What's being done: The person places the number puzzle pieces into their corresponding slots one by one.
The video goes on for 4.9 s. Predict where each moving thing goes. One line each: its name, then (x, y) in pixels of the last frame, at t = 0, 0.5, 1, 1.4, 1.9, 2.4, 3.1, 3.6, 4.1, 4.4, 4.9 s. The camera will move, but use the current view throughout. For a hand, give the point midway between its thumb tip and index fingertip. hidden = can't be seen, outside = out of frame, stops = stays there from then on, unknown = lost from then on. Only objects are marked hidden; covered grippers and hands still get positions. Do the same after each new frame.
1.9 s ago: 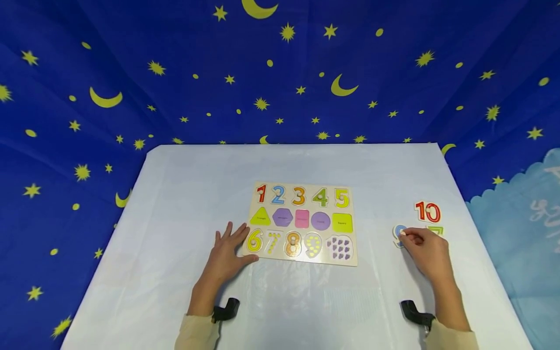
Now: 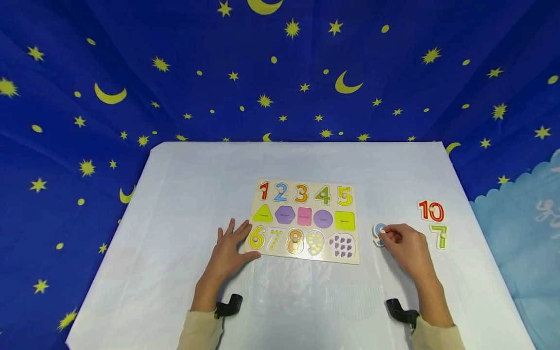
blue number 9 puzzle piece: (380, 234) (371, 235) (360, 236) (354, 236) (341, 238) (332, 239) (318, 241) stops
right hand: (381, 234) (372, 235) (359, 237) (354, 237) (342, 238) (333, 240) (319, 242) (313, 243) (314, 243) (313, 242) (326, 237)

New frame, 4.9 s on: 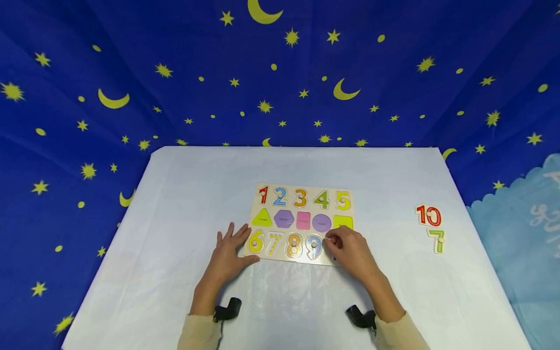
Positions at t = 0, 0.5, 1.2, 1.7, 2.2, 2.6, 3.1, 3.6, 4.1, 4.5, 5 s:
right hand: (324, 240) (339, 235) (357, 235) (368, 238) (384, 238) (398, 238) (413, 240) (427, 240) (436, 243) stops

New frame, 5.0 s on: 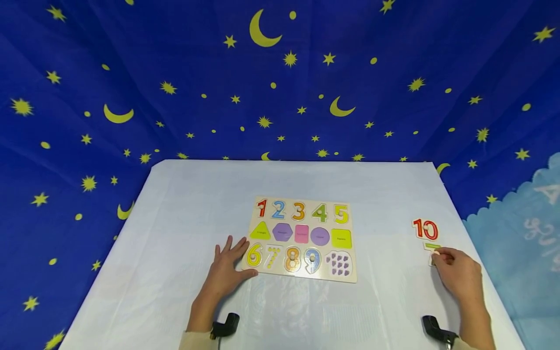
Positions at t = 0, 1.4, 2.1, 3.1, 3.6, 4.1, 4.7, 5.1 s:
green number 7 puzzle piece: (433, 253) (398, 249) (384, 247) (374, 247) (364, 246) (357, 245) (343, 244) (330, 244)
right hand: (438, 255) (399, 250) (385, 248) (376, 247) (366, 246) (359, 245) (344, 245) (329, 245)

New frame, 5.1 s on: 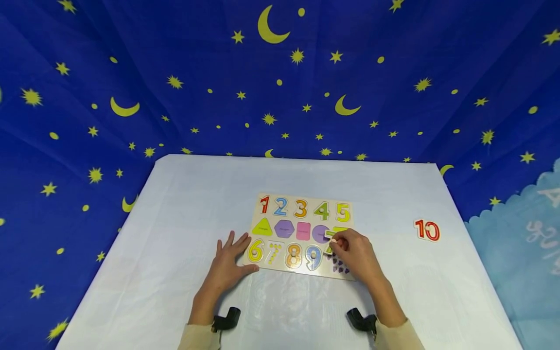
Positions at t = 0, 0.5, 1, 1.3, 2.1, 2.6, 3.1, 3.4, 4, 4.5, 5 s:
green number 7 puzzle piece: (332, 242) (318, 244) (311, 245) (303, 247) (283, 248) (274, 251) stops
right hand: (331, 243) (318, 244) (311, 246) (303, 247) (283, 248) (275, 250) (272, 252) (279, 248) (314, 241) (325, 238) (333, 237)

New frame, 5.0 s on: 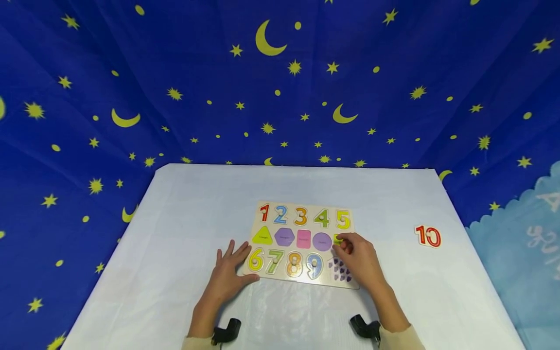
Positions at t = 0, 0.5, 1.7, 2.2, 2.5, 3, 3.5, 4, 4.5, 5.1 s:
right hand: (334, 244) (344, 244) (368, 241) (376, 240) (383, 240) (395, 240) (410, 233) (422, 232) (426, 231) (427, 234)

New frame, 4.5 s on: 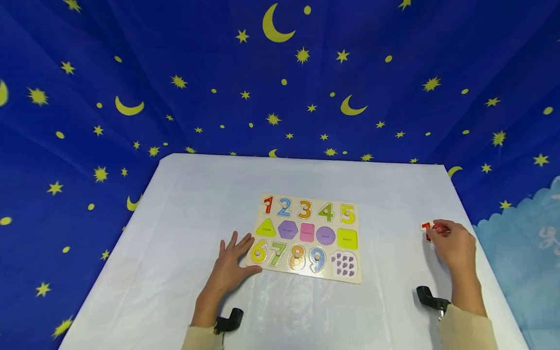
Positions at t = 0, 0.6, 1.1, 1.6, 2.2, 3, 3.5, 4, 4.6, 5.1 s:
red number 10 puzzle piece: (432, 231) (433, 232) (433, 232) (426, 233) (414, 233) (404, 239) (395, 242) (385, 246) (373, 250) hidden
right hand: (433, 228) (434, 232) (434, 232) (426, 232) (415, 233) (404, 239) (395, 242) (384, 246) (371, 252) unknown

